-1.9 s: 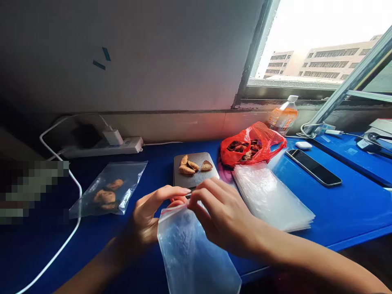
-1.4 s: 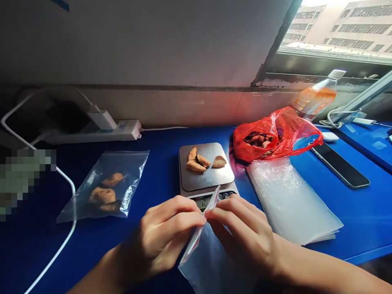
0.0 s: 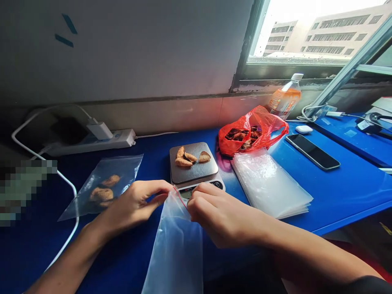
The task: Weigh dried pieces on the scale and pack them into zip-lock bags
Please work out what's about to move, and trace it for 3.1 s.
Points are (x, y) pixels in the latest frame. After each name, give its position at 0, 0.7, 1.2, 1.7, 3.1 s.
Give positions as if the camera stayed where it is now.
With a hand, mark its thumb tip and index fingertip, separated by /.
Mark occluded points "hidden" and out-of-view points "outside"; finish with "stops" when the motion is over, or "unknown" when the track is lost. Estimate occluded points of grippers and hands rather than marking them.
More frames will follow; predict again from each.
clear zip-lock bag: (175, 249) (165, 280) outside (146, 278) (156, 225)
bunch of tan dried pieces: (190, 158) (190, 158) (188, 160) (178, 170) (162, 218)
left hand: (172, 201)/(175, 206) (153, 212)/(146, 225) (172, 220)/(167, 228) (160, 192)/(160, 192) (150, 172)/(148, 164)
right hand: (199, 213)/(193, 223) (188, 215)/(200, 214) (205, 155)/(207, 156) (169, 188)/(188, 193) (174, 173)/(178, 169)

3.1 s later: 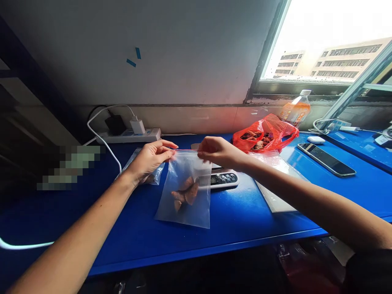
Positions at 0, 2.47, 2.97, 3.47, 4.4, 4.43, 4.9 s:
clear zip-lock bag: (186, 188) (145, 160) (139, 158) stops
bunch of tan dried pieces: (186, 193) hidden hidden (142, 162) (142, 162) (142, 162) hidden
left hand: (180, 153)/(177, 149) (160, 157)/(161, 152) (166, 156)/(176, 153) (171, 163)/(183, 160) (178, 166)/(186, 166) (178, 166)/(186, 166) (173, 156)/(177, 155)
right hand: (198, 156)/(201, 154) (271, 140)/(262, 140) unknown

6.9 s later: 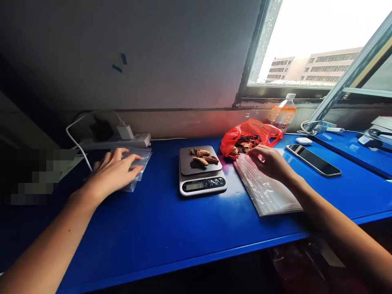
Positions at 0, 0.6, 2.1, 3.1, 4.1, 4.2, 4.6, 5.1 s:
clear zip-lock bag: hidden (267, 183) (151, 165) (148, 177) (157, 179) (157, 180) (155, 177) (153, 176)
long tan dried pieces: (205, 162) (205, 162) (205, 162) (205, 162) (205, 162) (205, 162) (205, 162) (195, 164)
left hand: (140, 163)/(138, 159) (144, 159)/(150, 157) unknown
right hand: (250, 157)/(245, 158) (253, 161)/(254, 159) (176, 163)/(179, 160) (170, 180)/(171, 176) (174, 199)/(172, 163) (178, 184)/(179, 161) (204, 160)/(205, 160) (201, 160)/(200, 158)

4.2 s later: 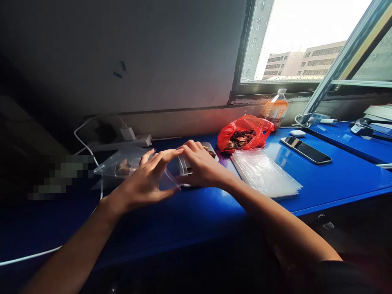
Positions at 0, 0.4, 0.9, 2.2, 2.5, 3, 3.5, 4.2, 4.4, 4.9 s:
clear zip-lock bag: (160, 174) (158, 172) (156, 171) (152, 178) (154, 181) (146, 176) (139, 175) (167, 173) (171, 172) (168, 168)
brown dried pieces: (205, 149) (195, 148) (191, 149) hidden hidden hidden hidden (166, 185) (172, 183) (174, 180)
long tan dried pieces: (211, 154) (211, 154) (193, 153) hidden hidden hidden hidden (172, 200) (168, 202) (178, 191)
left hand: (178, 187)/(182, 151) (180, 183)/(174, 143) (180, 179)/(173, 145) (179, 176)/(169, 140) (180, 202)/(182, 154) (175, 179)/(173, 144) (170, 164)/(148, 131) (158, 140)/(157, 139) (172, 135)/(171, 136) (151, 140)/(154, 141)
right hand: (179, 176)/(179, 155) (203, 154)/(203, 155) (199, 154)/(198, 153) (182, 142)/(186, 144) (192, 151)/(190, 150) (195, 156)/(191, 153) (162, 153)/(169, 159) (184, 143)/(183, 143) (201, 149)/(202, 147) (185, 137)/(182, 133)

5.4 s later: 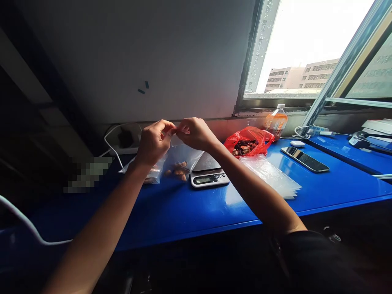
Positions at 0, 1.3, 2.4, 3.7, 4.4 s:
clear zip-lock bag: (181, 162) hidden (142, 158) stops
brown dried pieces: (180, 168) hidden hidden (151, 159) (151, 159)
long tan dried pieces: (180, 175) hidden hidden (149, 163) (149, 163)
right hand: (178, 133)/(178, 136) (250, 170)/(246, 173) (242, 141)/(243, 142) (249, 137)/(248, 140) (251, 153)/(246, 149)

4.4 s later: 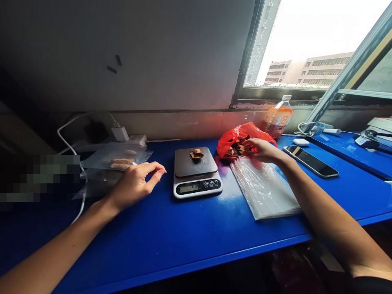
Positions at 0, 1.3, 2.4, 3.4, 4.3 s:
tan dried chunk: (244, 147) (203, 161) stops
right hand: (249, 153)/(244, 148) (248, 149)/(248, 151) (245, 152)/(242, 154) (249, 144)/(248, 146) (250, 139)/(245, 138)

